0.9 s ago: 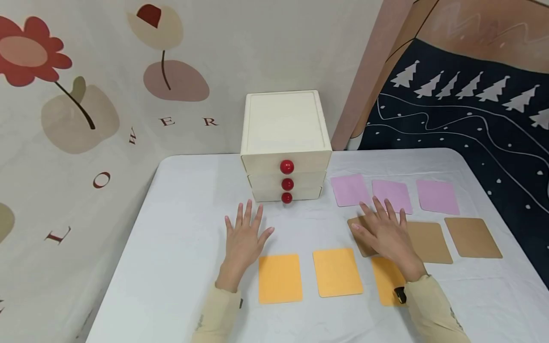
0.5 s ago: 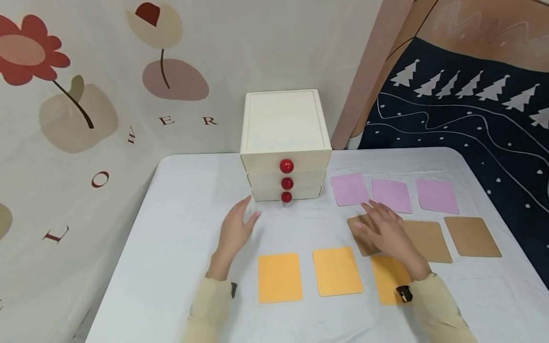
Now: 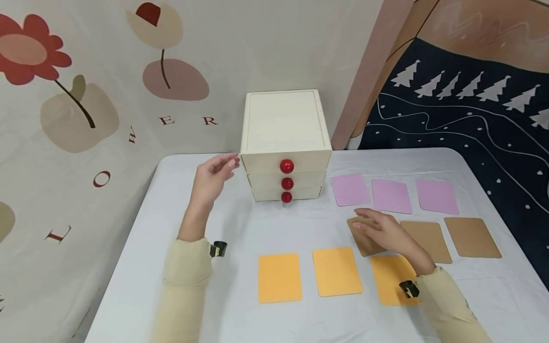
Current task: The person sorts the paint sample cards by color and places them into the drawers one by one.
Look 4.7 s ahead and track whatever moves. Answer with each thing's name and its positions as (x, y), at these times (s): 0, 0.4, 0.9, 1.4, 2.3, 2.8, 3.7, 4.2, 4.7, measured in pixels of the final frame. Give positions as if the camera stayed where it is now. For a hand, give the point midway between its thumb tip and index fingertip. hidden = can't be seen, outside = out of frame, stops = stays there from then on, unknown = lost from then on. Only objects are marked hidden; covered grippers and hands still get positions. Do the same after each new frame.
cream drawer with red knob: (287, 163) (287, 163) (287, 163) (287, 163) (287, 186) (288, 199) stops
left hand: (228, 158) (231, 146) (231, 149) stops
right hand: (349, 219) (336, 216) (305, 191) (286, 170) (290, 202) (294, 223) (378, 245) (401, 271) (403, 265)

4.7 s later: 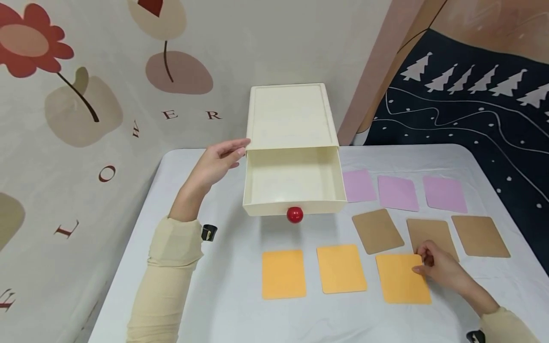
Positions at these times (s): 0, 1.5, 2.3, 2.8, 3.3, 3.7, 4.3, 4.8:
orange paint sample card: (403, 278) (314, 176) (302, 185) stops
orange paint sample card: (341, 269) (341, 269) (341, 269) (341, 269) (341, 271) (346, 260) (392, 185) (348, 162)
right hand: (409, 264) (327, 151) (358, 212) (347, 250) (349, 257) (361, 241) (411, 165) (367, 137)

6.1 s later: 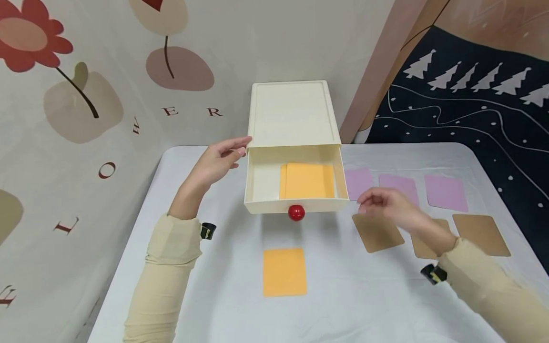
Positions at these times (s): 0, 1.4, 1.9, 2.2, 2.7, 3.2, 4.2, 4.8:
orange paint sample card: (285, 272) (284, 277) (317, 271) (358, 243) (394, 188) (340, 156) (307, 181) (307, 181)
right hand: (353, 208) (293, 263) (323, 243) (366, 218) (415, 163) (361, 132) (350, 161) (326, 221)

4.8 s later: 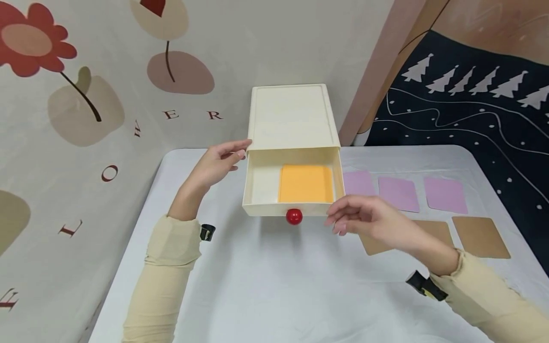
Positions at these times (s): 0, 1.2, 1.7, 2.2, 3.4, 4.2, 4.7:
cream drawer with red knob: (294, 206) (295, 173) (294, 159) stops
cream drawer with red knob: hidden hidden (293, 178) (293, 178) (293, 190) (296, 214) (297, 218)
right hand: (325, 222) (300, 187) (299, 168) (295, 180) (293, 203) (300, 243) (309, 253)

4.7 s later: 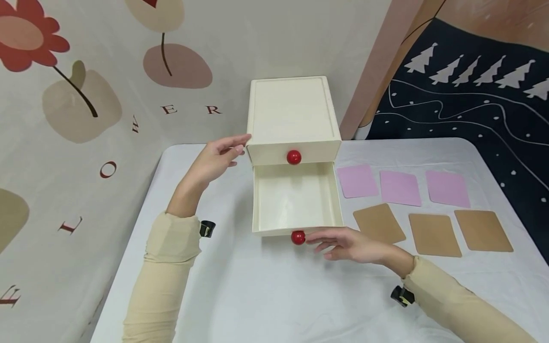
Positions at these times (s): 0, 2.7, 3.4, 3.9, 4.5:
brown paint sample card: (484, 231) (475, 205) (343, 188) (309, 201) (295, 210)
right hand: (309, 249) (498, 208) (362, 188) (325, 199) (362, 194)

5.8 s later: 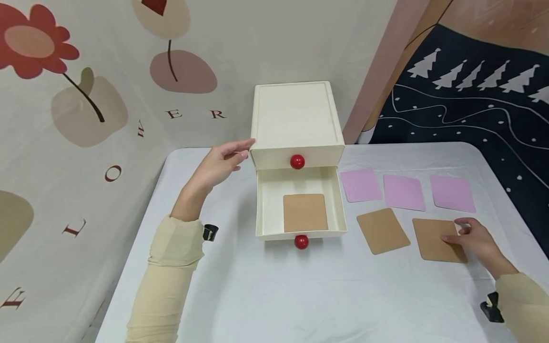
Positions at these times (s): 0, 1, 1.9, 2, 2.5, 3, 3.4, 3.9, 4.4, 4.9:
brown paint sample card: (439, 240) (448, 225) (339, 198) (331, 200) (317, 206) (307, 212) stops
right hand: (444, 229) (467, 210) (351, 175) (343, 177) (329, 184) (340, 183) (372, 181) (388, 197) (387, 212) (384, 215)

